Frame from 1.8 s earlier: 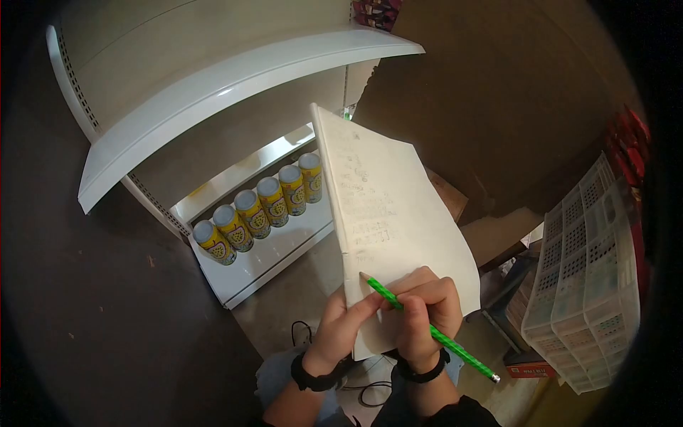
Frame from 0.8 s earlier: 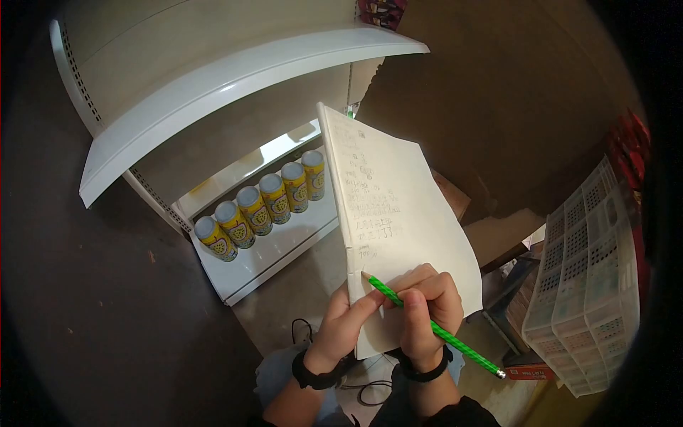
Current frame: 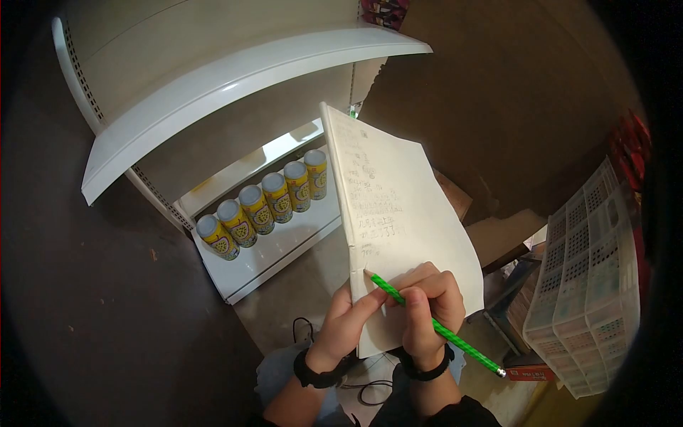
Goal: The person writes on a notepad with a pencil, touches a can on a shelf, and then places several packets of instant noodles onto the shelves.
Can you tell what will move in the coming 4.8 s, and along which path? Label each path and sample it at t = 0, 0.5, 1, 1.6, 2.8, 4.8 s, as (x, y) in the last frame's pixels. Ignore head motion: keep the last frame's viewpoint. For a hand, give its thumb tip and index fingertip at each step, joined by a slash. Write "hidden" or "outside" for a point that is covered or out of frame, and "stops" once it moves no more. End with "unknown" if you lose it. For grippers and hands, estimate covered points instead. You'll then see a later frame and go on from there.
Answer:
green pencil: (435, 325) (440, 318) (441, 320) (442, 318) (446, 316) (451, 313)
right hand: (407, 288)/(411, 295) (418, 282)/(418, 288) (414, 283)/(417, 292) (418, 282)/(420, 295) (420, 279)/(422, 291) (433, 276)/(428, 288)

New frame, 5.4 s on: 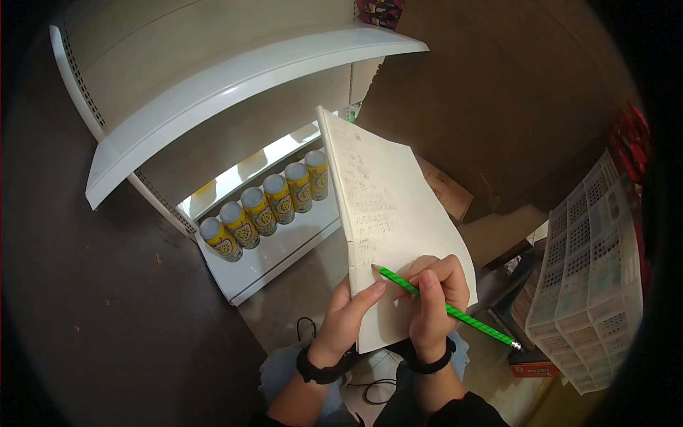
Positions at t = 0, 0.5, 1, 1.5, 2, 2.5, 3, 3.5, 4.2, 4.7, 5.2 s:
white paper notepad: (395, 221) (394, 221) (392, 220) (391, 221) (391, 222) (392, 223) (392, 224) (365, 226) (405, 249) (395, 272) (384, 285)
green pencil: (446, 309) (443, 307) (440, 306) (437, 308) (437, 307) (439, 306) (438, 307) (457, 296) (482, 288) (440, 304) (427, 320)
left hand: (378, 285)/(386, 266) (378, 284)/(386, 266) (377, 285)/(384, 267) (375, 284)/(383, 267) (376, 284)/(384, 267) (375, 283)/(386, 269) (374, 282)/(385, 268) (352, 273)/(360, 257) (323, 220)/(330, 219) (265, 207)/(256, 190) (272, 231)/(264, 204)

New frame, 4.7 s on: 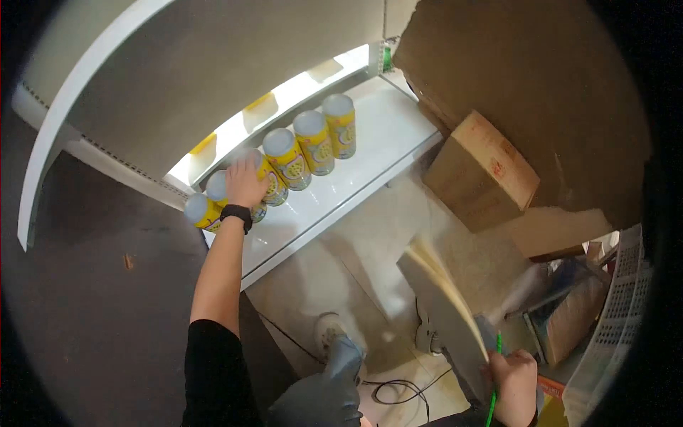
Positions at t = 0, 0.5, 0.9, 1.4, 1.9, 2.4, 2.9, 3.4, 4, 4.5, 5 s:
white paper notepad: (448, 315) (429, 327) (425, 326) (427, 318) (427, 318) (423, 319) (414, 317) (414, 320) (439, 254) (608, 228) (552, 247)
green pencil: (495, 382) (471, 393) (473, 392) (470, 385) (468, 385) (468, 384) (462, 391) (463, 393) (483, 396) (582, 369) (573, 371)
yellow can with pale lid: (287, 159) (287, 159) (287, 159) (291, 159) (292, 173) (290, 159) stops
yellow can with pale lid: (226, 191) (226, 191) (226, 191) (226, 191) (226, 191) (226, 191) (241, 196) (246, 202) (234, 203) stops
left hand: (267, 177)/(254, 153) (276, 213)/(262, 177) (263, 180)/(251, 152) (290, 170)/(277, 136) (302, 204)/(293, 169) (285, 173)/(277, 142) (245, 191)/(223, 167) (261, 210)/(237, 184) (302, 237)/(283, 205) (533, 358)/(527, 290) (441, 389)/(440, 336)
right hand: (495, 371)/(500, 368) (468, 384)/(470, 378) (471, 380)/(471, 374) (469, 374)/(470, 369) (466, 374)/(469, 370) (467, 373)/(468, 366) (455, 382)/(455, 371) (457, 382)/(458, 372) (484, 371)/(485, 356) (605, 317)/(591, 300) (601, 323)/(591, 316)

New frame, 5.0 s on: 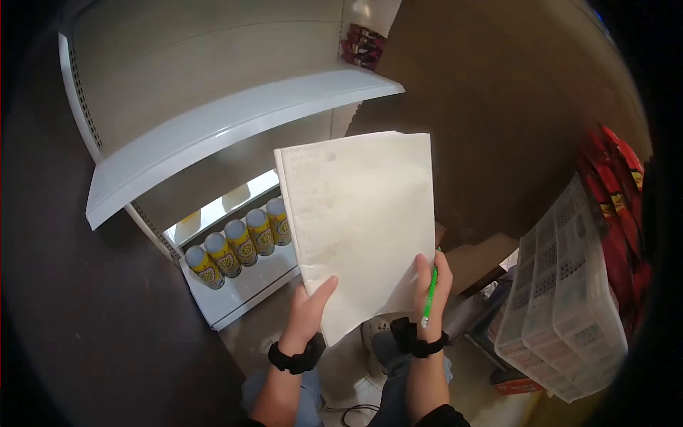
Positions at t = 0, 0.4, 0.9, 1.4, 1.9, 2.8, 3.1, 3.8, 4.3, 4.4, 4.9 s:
white paper notepad: (361, 224) (346, 222) (339, 225) (343, 227) (355, 231) (352, 231) (351, 230) (346, 230) stops
green pencil: (431, 290) (426, 289) (383, 306) (387, 325) (374, 331) (372, 328) stops
left hand: (335, 282)/(333, 268) (323, 283)/(323, 267) (320, 290)/(325, 275) (318, 289)/(323, 277) (319, 296)/(329, 289) (319, 300)/(327, 286) (318, 300)/(326, 286) stops
right hand: (426, 257)/(423, 259) (426, 253)/(429, 245) (369, 288)/(359, 264) (352, 303)/(363, 290) (343, 308)/(349, 300) (334, 307)/(344, 301) (333, 306)/(343, 300) unknown

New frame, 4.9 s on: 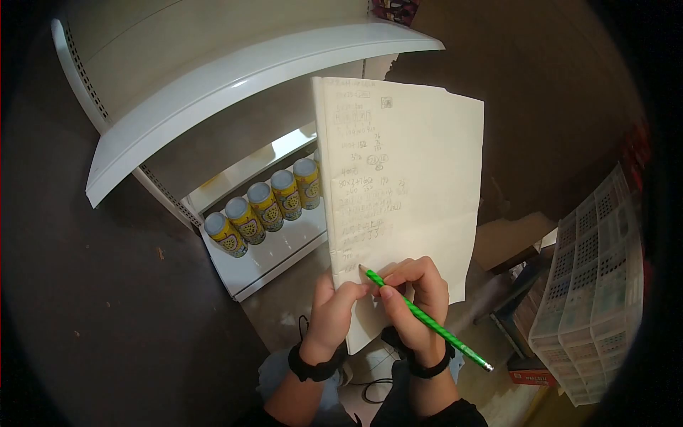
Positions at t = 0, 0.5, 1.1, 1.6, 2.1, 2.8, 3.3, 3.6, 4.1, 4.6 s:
white paper notepad: (399, 200) (398, 201) (399, 201) (397, 202) (395, 203) (395, 203) (395, 204) (395, 204) (394, 206) (387, 216)

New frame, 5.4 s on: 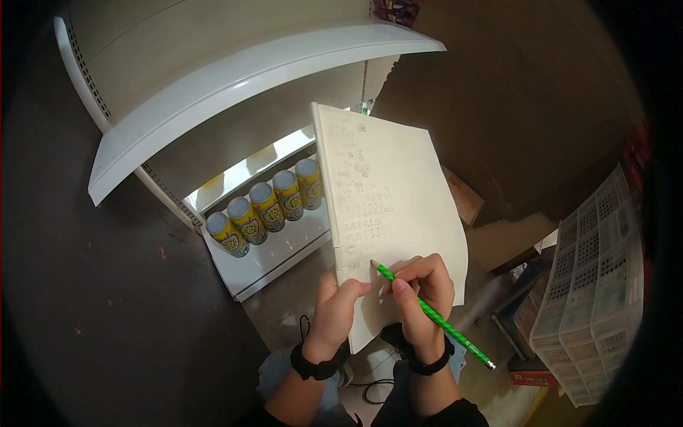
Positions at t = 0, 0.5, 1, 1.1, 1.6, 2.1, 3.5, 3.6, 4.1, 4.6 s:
right hand: (394, 282)/(403, 279) (385, 290)/(393, 288) (384, 289)/(389, 288) unknown

